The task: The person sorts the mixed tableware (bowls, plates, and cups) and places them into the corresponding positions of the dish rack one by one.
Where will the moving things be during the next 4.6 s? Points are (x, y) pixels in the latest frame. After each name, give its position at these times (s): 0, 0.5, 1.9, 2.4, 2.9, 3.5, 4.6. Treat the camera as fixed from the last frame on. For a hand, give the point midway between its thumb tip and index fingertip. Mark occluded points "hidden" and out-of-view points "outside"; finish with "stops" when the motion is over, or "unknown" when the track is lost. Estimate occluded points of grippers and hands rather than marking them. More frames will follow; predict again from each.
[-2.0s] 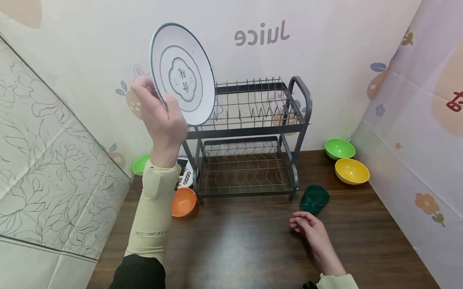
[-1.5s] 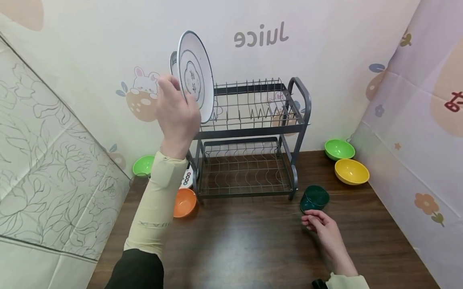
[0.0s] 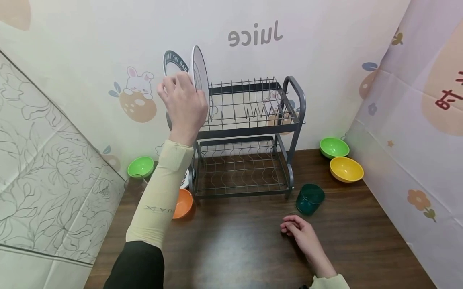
left hand: (199, 84) (199, 82) (193, 77) (187, 95) (164, 137) (146, 177) (181, 174)
right hand: (293, 221) (295, 223) (295, 223) (310, 217) (321, 214) (314, 216) (306, 216)

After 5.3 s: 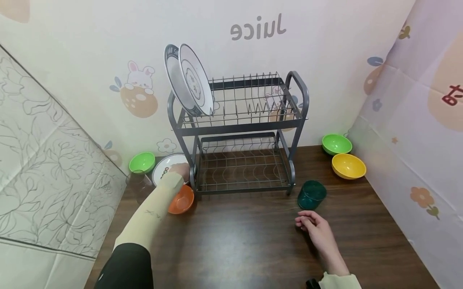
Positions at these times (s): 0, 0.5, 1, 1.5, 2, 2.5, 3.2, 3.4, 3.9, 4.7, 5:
white plate with red characters: (171, 171) (173, 171) (173, 171) (172, 172) (167, 167) (167, 160) (167, 143) (167, 148) (173, 156) (164, 173) (176, 176)
left hand: (193, 179) (195, 178) (193, 175) (193, 175) (190, 168) (182, 156) (165, 139) (163, 141) (157, 160) (156, 197) (167, 204)
right hand: (309, 215) (300, 220) (299, 220) (300, 220) (310, 216) (316, 214) (314, 214) (313, 214) (312, 217) (304, 214) (295, 217)

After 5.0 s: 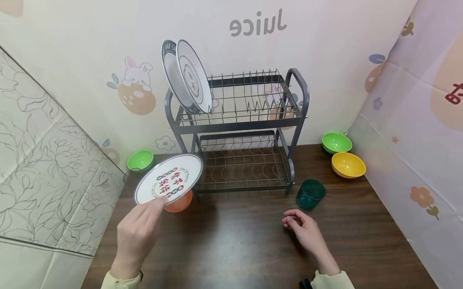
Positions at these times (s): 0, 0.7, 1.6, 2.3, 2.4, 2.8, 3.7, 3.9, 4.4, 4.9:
white plate with red characters: (169, 181) (224, 199) (253, 217) (254, 211) (255, 210) (257, 207) (268, 176) (270, 169) (275, 149) (274, 96)
left hand: (164, 204) (220, 221) (247, 241) (231, 215) (230, 212) (229, 207) (233, 217) (230, 216) (202, 214) (199, 216)
right hand: (295, 216) (286, 211) (288, 204) (290, 205) (291, 204) (293, 202) (308, 164) (311, 156) (323, 130) (329, 72)

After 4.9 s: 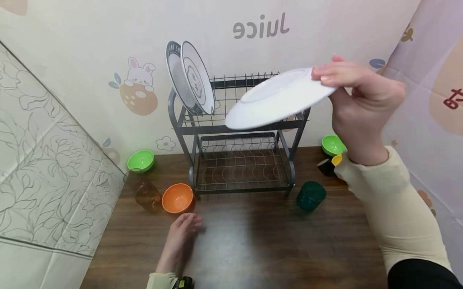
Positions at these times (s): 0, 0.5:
white plate with red characters: (281, 98) (254, 67)
left hand: (200, 217) (225, 220)
right hand: (335, 75) (279, 47)

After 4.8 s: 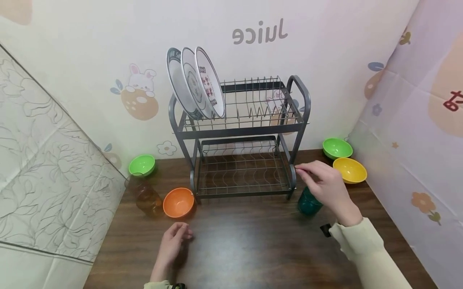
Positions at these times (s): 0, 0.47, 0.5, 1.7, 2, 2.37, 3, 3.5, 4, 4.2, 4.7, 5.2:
translucent teal cup: (310, 201) (310, 200) (310, 200) (295, 205) (277, 209) (258, 213) (242, 218) (239, 220) (237, 219) (236, 218) (236, 215) (236, 211)
left hand: (193, 227) (211, 227) (212, 226) (227, 229) (227, 225) (224, 223) (241, 223) (242, 221) (241, 219) (240, 216) (245, 215) (246, 210)
right hand: (305, 172) (315, 198) (315, 199) (308, 201) (295, 204) (281, 207) (268, 211) (264, 214) (261, 218) (259, 217) stops

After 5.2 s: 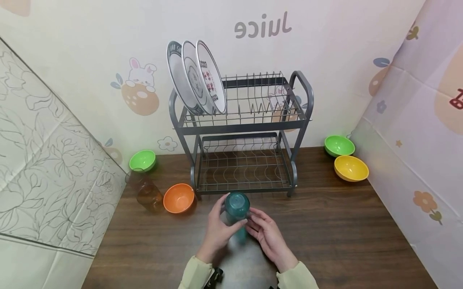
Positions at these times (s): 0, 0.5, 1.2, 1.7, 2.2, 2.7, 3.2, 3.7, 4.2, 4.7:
translucent teal cup: (237, 209) (225, 186) (218, 160) (214, 149) (215, 143) (214, 140) stops
left hand: (246, 207) (235, 184) (225, 158) (221, 149) (222, 142) (220, 140) (218, 137) stops
right hand: (257, 213) (260, 215) (264, 216) (290, 207) (304, 205) (287, 211) (278, 216) (263, 226) (251, 235) (252, 235)

